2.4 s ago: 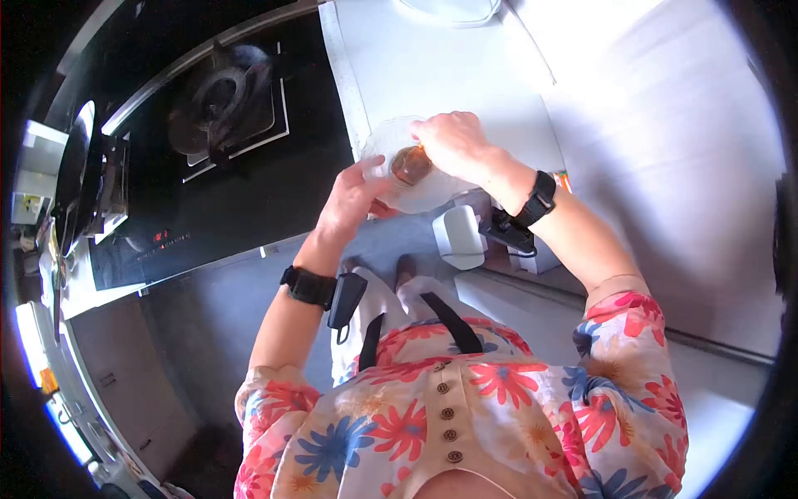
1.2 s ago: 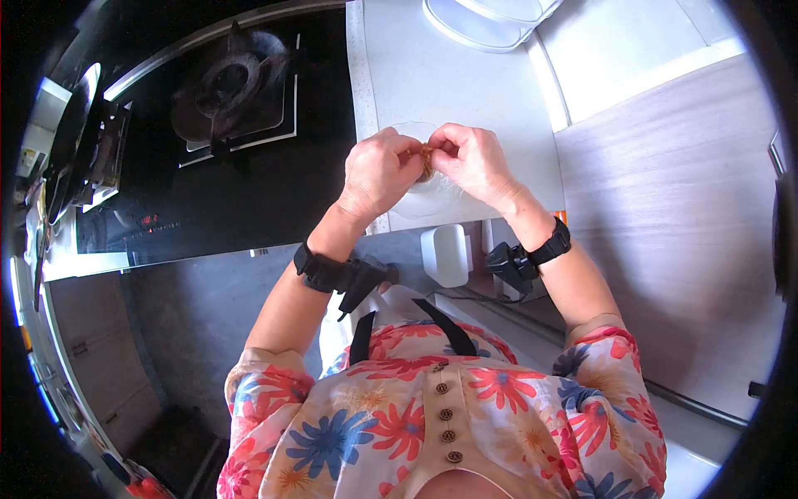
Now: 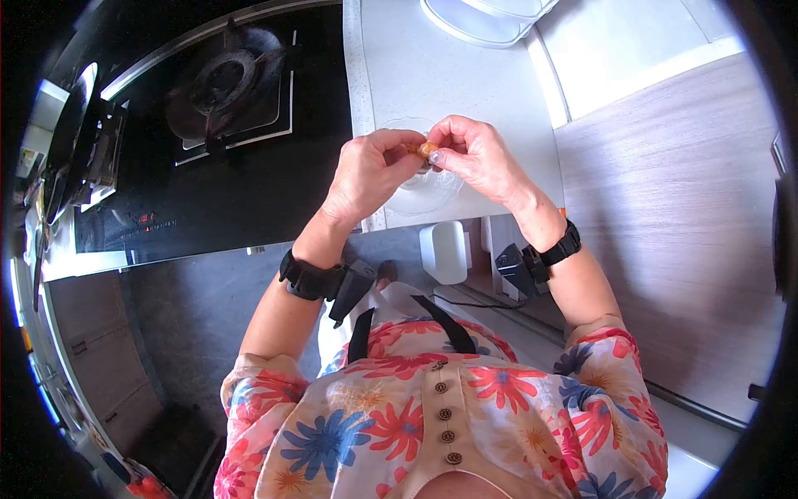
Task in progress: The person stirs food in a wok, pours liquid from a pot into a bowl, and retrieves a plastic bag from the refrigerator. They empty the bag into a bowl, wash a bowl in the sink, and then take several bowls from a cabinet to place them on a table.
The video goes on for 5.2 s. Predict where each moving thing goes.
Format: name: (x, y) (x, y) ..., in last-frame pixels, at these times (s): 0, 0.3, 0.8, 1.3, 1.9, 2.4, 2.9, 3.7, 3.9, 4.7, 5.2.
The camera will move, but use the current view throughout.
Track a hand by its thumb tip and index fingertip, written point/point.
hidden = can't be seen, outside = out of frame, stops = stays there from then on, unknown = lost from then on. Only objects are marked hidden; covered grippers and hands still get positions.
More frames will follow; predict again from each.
small clear plastic bag of sauce: (425, 157) (420, 167) (419, 176) (435, 143) (433, 151) (439, 155) (433, 159) (426, 160) (424, 168) (419, 158) (418, 160)
left hand: (417, 160)/(418, 144) (414, 159)/(413, 151) (420, 164)/(418, 159) (424, 150)/(420, 139) (426, 156)/(424, 149) (423, 168)/(426, 162) (426, 160)/(426, 147) (422, 153)/(417, 143) (421, 157)/(420, 147) (417, 154)/(412, 147) (412, 158)/(412, 148)
right hand: (430, 153)/(428, 148) (431, 164)/(428, 157) (446, 158)/(441, 153) (437, 152)/(444, 154) (439, 154)/(439, 155) (454, 138)/(447, 143) (442, 147)/(437, 148) (434, 148)/(434, 140) (431, 153)/(432, 142) (430, 158)/(432, 151) (423, 161)/(430, 155)

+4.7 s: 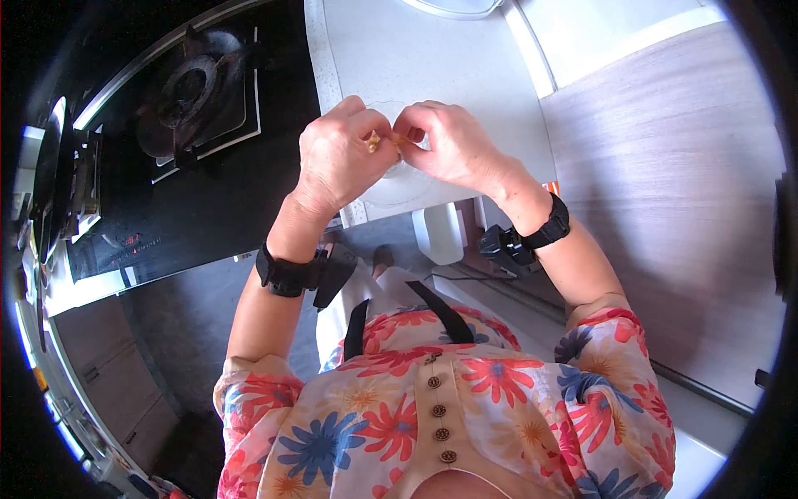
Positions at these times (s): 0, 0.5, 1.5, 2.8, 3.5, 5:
small clear plastic bag of sauce: (391, 147) (391, 149) (388, 155) (400, 166) (388, 155) (386, 149)
left hand: (389, 143)/(383, 136) (384, 147)/(384, 137) (380, 145)/(381, 137) (376, 144)/(373, 139) (383, 143)/(385, 137) (370, 150)/(368, 140)
right hand: (404, 146)/(406, 138) (397, 149)/(404, 142) (393, 148)/(399, 139) (407, 144)/(404, 139) (401, 137)/(402, 131) (407, 129)/(406, 125)

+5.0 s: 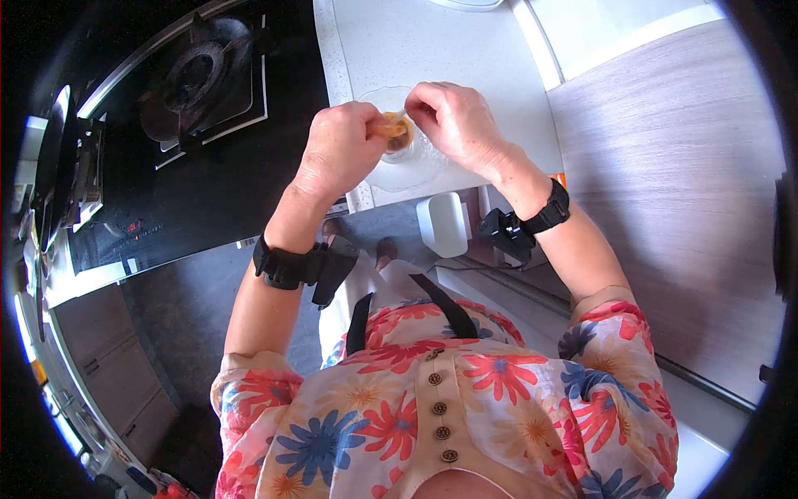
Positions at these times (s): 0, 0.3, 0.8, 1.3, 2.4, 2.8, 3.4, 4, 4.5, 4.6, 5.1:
small clear plastic bag of sauce: (395, 132) (395, 128) (407, 137) (401, 135) (396, 129) (400, 130) (392, 136) (394, 128) (402, 114) (406, 120) (415, 119)
left hand: (379, 132)/(377, 123) (368, 132)/(373, 120) (392, 121)/(402, 109) (389, 117)/(389, 105) (381, 107)/(391, 101) (382, 128)/(379, 118) (385, 104)/(394, 96) (381, 83)/(390, 69) (407, 126)/(388, 114) (405, 118)/(389, 105) (387, 83)/(395, 79)
right hand: (416, 112)/(416, 108) (423, 106)/(424, 106) (429, 108)/(425, 99) (416, 120)/(416, 112) (419, 115)/(416, 111) (415, 120)/(411, 114) (408, 130)/(403, 115) (421, 93)/(416, 90) (438, 80)/(416, 80) (449, 73)/(429, 73) (472, 74)/(449, 73)

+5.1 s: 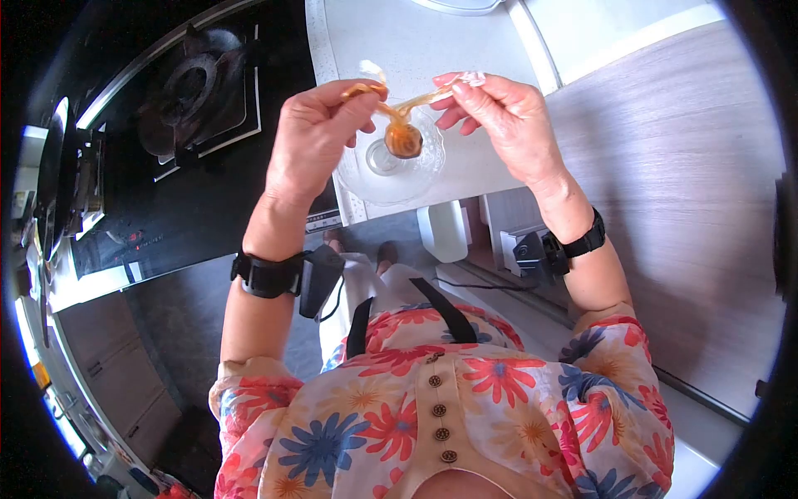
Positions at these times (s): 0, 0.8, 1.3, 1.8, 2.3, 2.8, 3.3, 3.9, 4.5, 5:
small clear plastic bag of sauce: (403, 136) (397, 151) (391, 122) (397, 129) (400, 139) (392, 141) (402, 126) (399, 154) (402, 145) (402, 157)
left hand: (373, 100)/(383, 95) (361, 92)/(377, 96) (331, 94)/(344, 91) (387, 126)/(383, 132) (394, 132)/(399, 140) (330, 117)/(345, 113) (382, 147)/(381, 145) (400, 128)/(392, 128) (366, 123)/(378, 113) (375, 138)/(379, 134)
right hand: (459, 89)/(437, 88) (470, 80)/(448, 91) (472, 76)/(452, 87) (469, 72)/(448, 80) (411, 132)/(403, 143) (459, 127)/(450, 138) (459, 101)/(436, 106) (418, 127)/(410, 151) (441, 120)/(433, 115) (419, 119)/(407, 116)

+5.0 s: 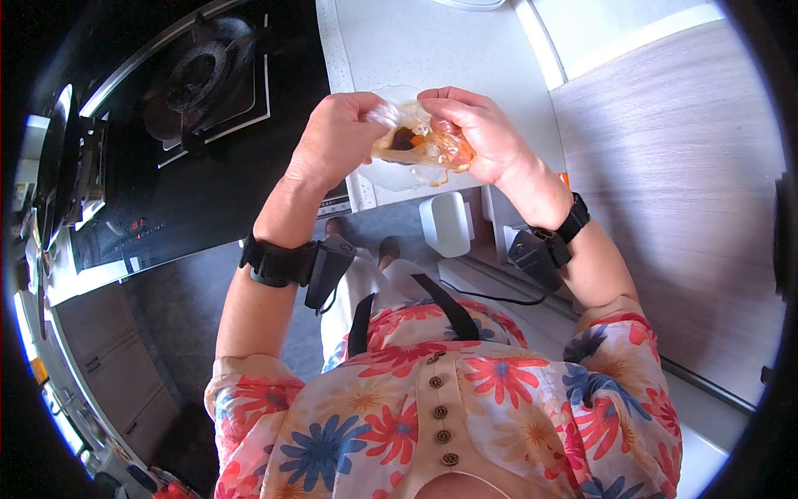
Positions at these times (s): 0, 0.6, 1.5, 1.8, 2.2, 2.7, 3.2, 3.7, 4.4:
small clear plastic bag of sauce: (414, 141) (419, 136) (418, 139) (414, 129) (411, 125) (412, 121) (419, 124) (406, 137) (413, 132)
left hand: (387, 122)/(391, 119) (369, 101)/(389, 97) (382, 100)/(388, 85) (399, 100)/(401, 84) (369, 144)/(374, 129) (362, 136)/(363, 126) (372, 135)/(371, 126) (355, 142)/(356, 139) (386, 102)/(384, 101)
right hand: (432, 103)/(420, 101) (429, 141)/(428, 134) (439, 127)/(434, 101) (409, 148)/(423, 131) (411, 110)/(408, 115) (431, 92)/(418, 102) (431, 92)/(418, 103) (433, 116)/(429, 124) (423, 105)/(421, 119)

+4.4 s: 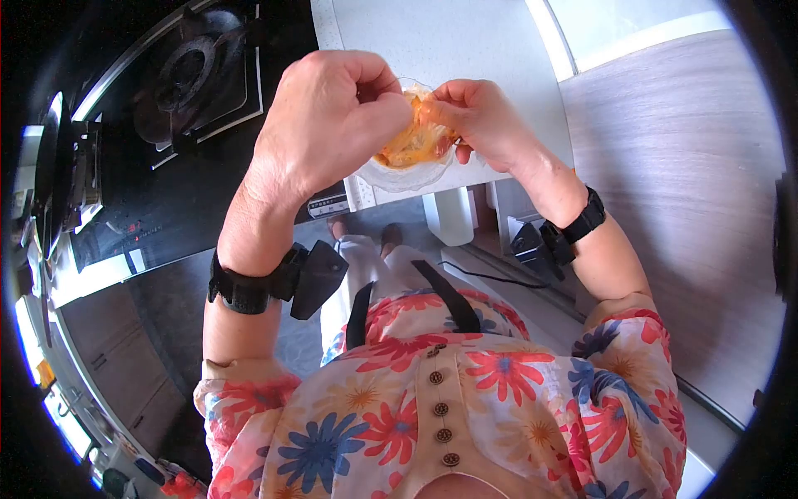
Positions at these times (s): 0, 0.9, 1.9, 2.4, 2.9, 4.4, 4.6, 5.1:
small clear plastic bag of sauce: (414, 135) (432, 136) (429, 135) (410, 117) (413, 125) (396, 134) (386, 140) (386, 144)
left hand: (384, 107)/(382, 104) (430, 94)/(419, 90) (397, 121)/(404, 97) (381, 93)/(359, 96) (382, 109)/(357, 115) (373, 148)/(375, 136) (352, 152)/(365, 138) (354, 158)/(370, 142)
right hand: (425, 102)/(423, 116) (443, 104)/(437, 114) (423, 100)/(403, 102) (437, 138)/(437, 147) (451, 115)/(448, 126) (461, 140)/(448, 110) (499, 149)/(485, 134) (485, 161)/(474, 148)

